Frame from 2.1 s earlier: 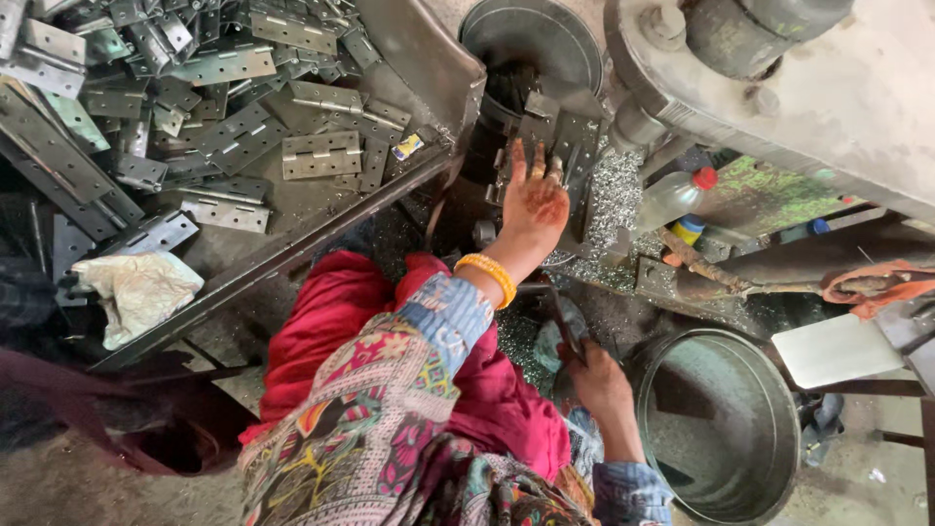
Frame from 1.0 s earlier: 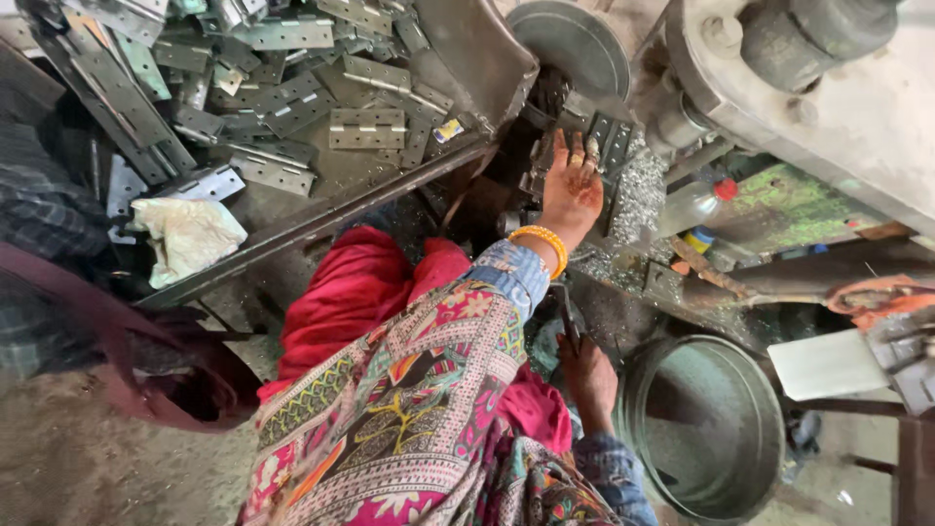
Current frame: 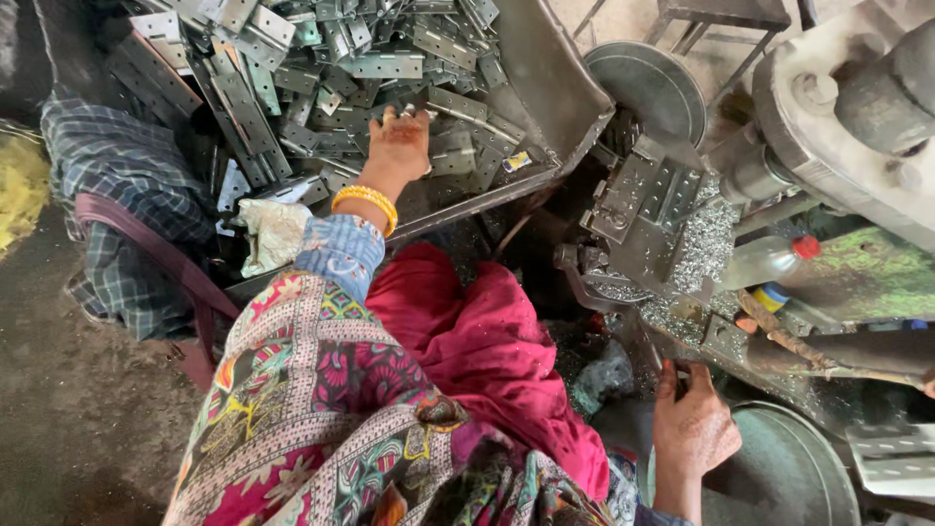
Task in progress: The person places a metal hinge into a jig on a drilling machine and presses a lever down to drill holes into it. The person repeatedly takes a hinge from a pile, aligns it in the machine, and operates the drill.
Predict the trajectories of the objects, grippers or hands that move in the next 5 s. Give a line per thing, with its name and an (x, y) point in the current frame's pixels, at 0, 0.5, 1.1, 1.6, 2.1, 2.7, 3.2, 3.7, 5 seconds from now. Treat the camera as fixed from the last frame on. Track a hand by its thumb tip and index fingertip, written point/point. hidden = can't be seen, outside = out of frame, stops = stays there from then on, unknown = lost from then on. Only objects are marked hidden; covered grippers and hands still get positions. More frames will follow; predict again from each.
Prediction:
bent metal lever handle: (643, 346) (651, 348) (632, 370) (618, 376) (624, 374) (642, 361) (665, 353) (644, 353) (632, 371)
steel butt hinge: (443, 150) (595, 172) (679, 242) (680, 228) (692, 214) (684, 216) (701, 216) (671, 231) (687, 213)
left hand: (420, 153)/(424, 120) (582, 201)/(593, 185) (655, 273)/(647, 266) (655, 253)/(661, 233) (656, 243)/(662, 221) (646, 262)/(653, 237) (704, 263)/(703, 250) (645, 262)/(649, 240) (634, 226)/(641, 206)
right hand: (668, 365)/(691, 371) (664, 368)/(694, 362) (628, 390)/(644, 393) (615, 392)/(627, 406) (622, 397)/(626, 405) (663, 377)/(697, 374) (681, 352)/(701, 351) (653, 368)/(680, 363) (628, 392)/(635, 404)

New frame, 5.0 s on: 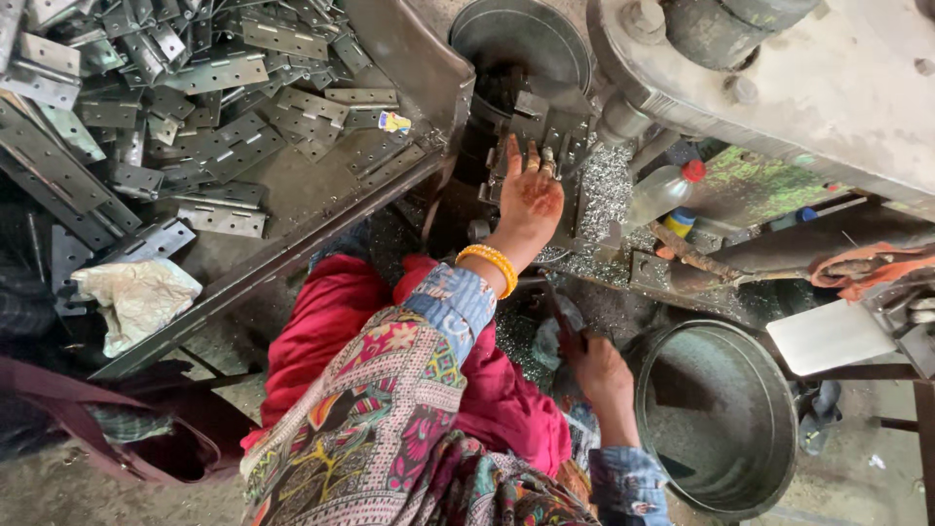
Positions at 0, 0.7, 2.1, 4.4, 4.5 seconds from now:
bent metal lever handle: (560, 317) (558, 318) (579, 283) (559, 310) (552, 310)
steel butt hinge: (310, 113) (310, 113) (474, 157) (557, 149) (557, 143)
left hand: (524, 175)/(527, 152) (513, 159)/(519, 137) (464, 121)/(459, 80) (526, 159)/(537, 129) (538, 165)/(544, 137)
right hand: (559, 339)/(570, 347) (558, 340)/(569, 349) (614, 281)/(631, 286) (559, 339)/(576, 349) (553, 338)/(571, 348)

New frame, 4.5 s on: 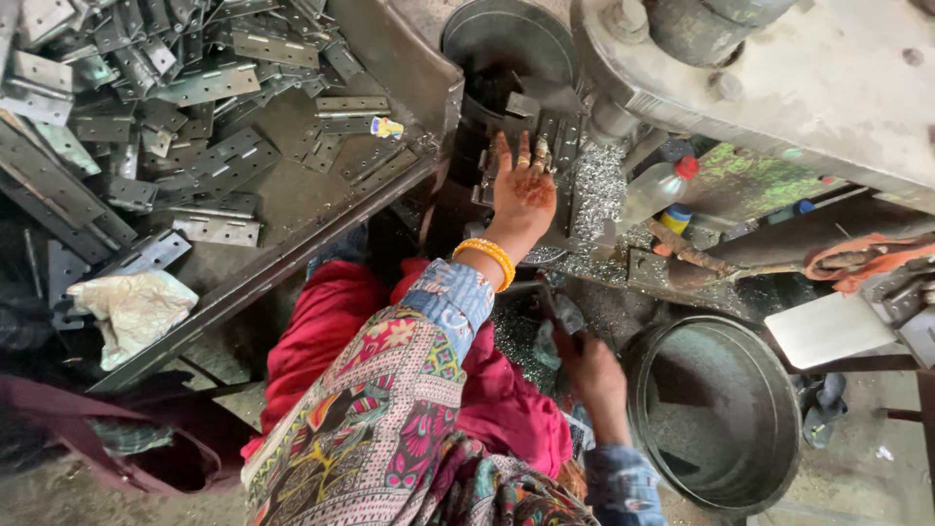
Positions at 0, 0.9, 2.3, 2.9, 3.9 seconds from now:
bent metal lever handle: (554, 314) (588, 304) (549, 319) (552, 320) (588, 302)
steel butt hinge: (557, 149) (565, 171) (552, 154) (562, 140) (576, 124)
steel butt hinge: (352, 114) (352, 114) (352, 114) (352, 114) (343, 145)
left hand: (538, 171)/(544, 142) (569, 198)/(559, 195) (538, 192)/(537, 173) (542, 180)/(542, 162) (328, 148)/(321, 132)
right hand: (555, 342)/(573, 352) (607, 286)/(634, 281) (547, 344)/(567, 351) (542, 349)/(560, 355) (625, 285)/(642, 281)

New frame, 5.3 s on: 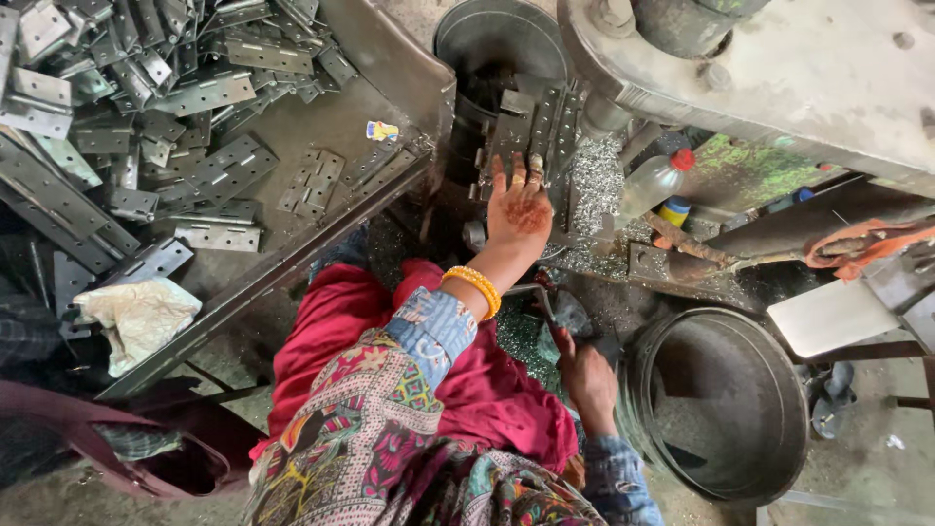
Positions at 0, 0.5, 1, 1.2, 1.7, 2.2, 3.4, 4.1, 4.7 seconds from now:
bent metal lever handle: (549, 314) (549, 317) (545, 319) (547, 307) (580, 308) (575, 308) (544, 319) stops
steel butt hinge: (546, 175) (549, 177) (546, 162) (545, 144) (544, 195) (547, 186) (540, 165) (548, 153) (558, 148)
left hand: (541, 196)/(537, 170) (531, 202)/(535, 177) (535, 192)/(535, 170) (534, 183)/(532, 167) (520, 239)/(528, 212) (544, 219)/(540, 208) (510, 175)/(515, 142) (533, 196)/(533, 173) (522, 190)/(529, 170)
right hand: (569, 330)/(571, 356) (554, 329)/(552, 361) (558, 332)/(567, 359) (566, 327)/(578, 354) (614, 282)/(636, 277) (600, 284)/(623, 281) (555, 342)/(556, 368) (546, 334)/(561, 352) (564, 344)/(577, 345)

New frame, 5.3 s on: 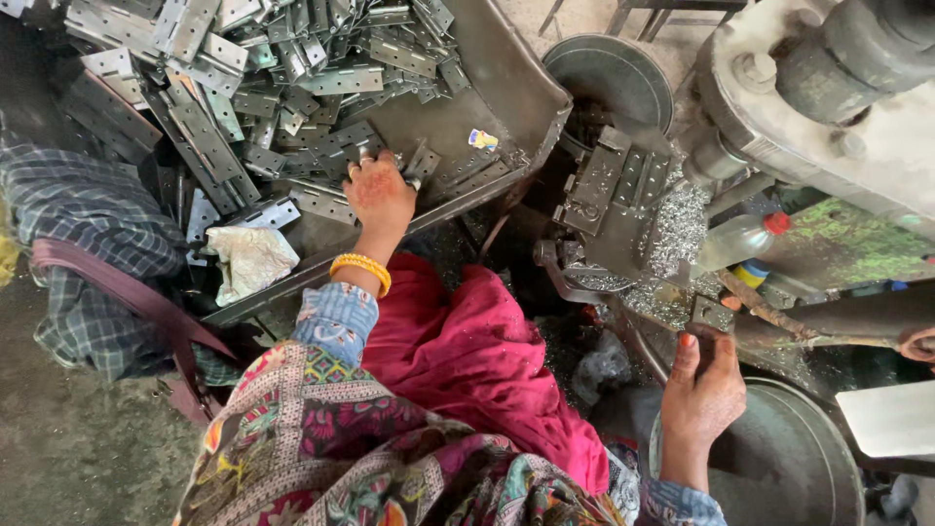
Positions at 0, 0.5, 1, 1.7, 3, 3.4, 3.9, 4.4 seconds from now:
bent metal lever handle: (637, 336) (643, 350) (604, 355) (599, 356) (646, 344) (662, 348) (621, 359) (602, 351)
steel butt hinge: (416, 165) (630, 231) (639, 226) (650, 190) (647, 222) (663, 217) (645, 215) (644, 215)
left hand: (408, 188)/(388, 166) (623, 283)/(638, 254) (621, 258)/(624, 232) (627, 232)/(627, 206) (604, 250)/(620, 230) (666, 245)/(667, 233) (615, 246)/(619, 221) (624, 257)/(621, 223)
right hand: (685, 333)/(697, 333) (686, 336)/(707, 329) (609, 372)/(601, 396) (607, 372)/(604, 395) (689, 347)/(711, 344) (707, 323)/(717, 327) (637, 361)/(645, 378) (620, 367)/(618, 396)

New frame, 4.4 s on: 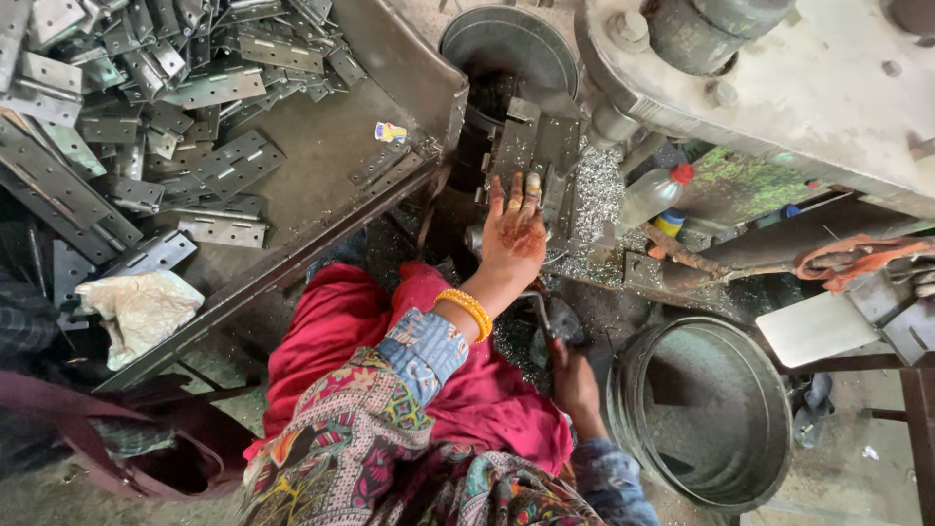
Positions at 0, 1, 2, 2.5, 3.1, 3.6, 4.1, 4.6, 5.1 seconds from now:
bent metal lever handle: (545, 321) (545, 323) (572, 309) (571, 310) (551, 317) (559, 318) (544, 320) (540, 332) (555, 329)
steel butt hinge: (545, 186) (554, 150) (555, 148) (555, 148) (555, 148) (555, 148) hidden hidden hidden
steel butt hinge: (386, 171) (386, 171) (376, 151) (537, 200) (543, 196) (545, 184) (549, 172) (549, 168) (577, 150)
left hand: (542, 228)/(534, 194) (528, 201)/(528, 171) (382, 174)/(349, 146) (533, 226)/(537, 200) (544, 227)/(533, 202) (533, 211)/(528, 190) (501, 182)/(503, 157) (516, 178)/(512, 148) (536, 175)/(541, 149)
right hand: (563, 333)/(568, 361) (553, 340)/(562, 363) (613, 294)/(624, 290) (600, 295)/(615, 297) (568, 332)/(578, 357) (572, 339)/(586, 361) (553, 340)/(558, 357) (545, 347)/(553, 368) (547, 347)/(554, 367)

